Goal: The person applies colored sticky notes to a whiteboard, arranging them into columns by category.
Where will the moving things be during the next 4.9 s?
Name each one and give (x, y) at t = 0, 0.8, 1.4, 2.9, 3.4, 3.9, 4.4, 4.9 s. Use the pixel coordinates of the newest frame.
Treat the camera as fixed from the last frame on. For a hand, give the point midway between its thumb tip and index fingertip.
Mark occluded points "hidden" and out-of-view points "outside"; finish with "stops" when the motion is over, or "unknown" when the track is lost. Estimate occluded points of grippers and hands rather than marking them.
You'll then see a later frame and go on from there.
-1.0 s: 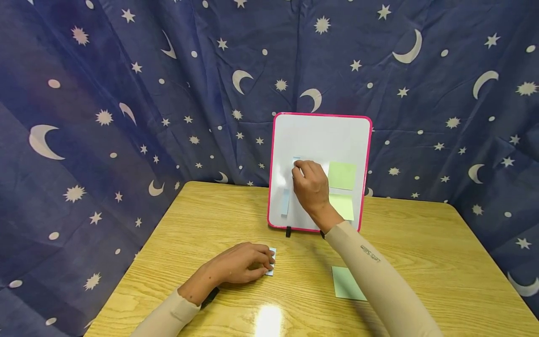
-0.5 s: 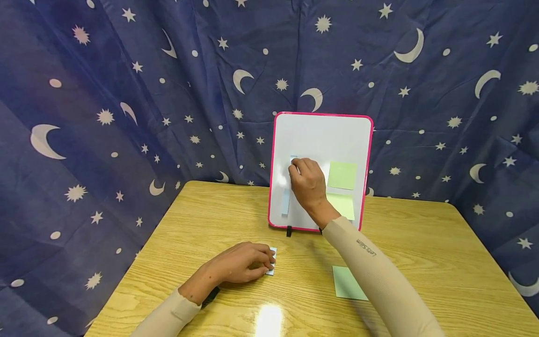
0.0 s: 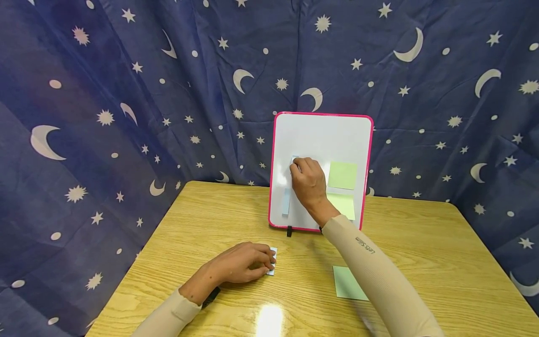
left hand: (271, 269) (271, 269) (271, 269) (271, 269) (273, 266) (279, 244) (283, 219) (290, 197)
right hand: (296, 166) (295, 167) (296, 167) (295, 178) stops

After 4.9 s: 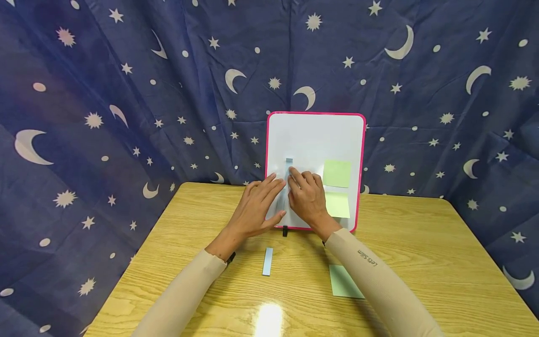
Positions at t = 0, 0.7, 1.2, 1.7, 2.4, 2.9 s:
left hand: (284, 196) (290, 178) (291, 173) (291, 170) (289, 174) (289, 177)

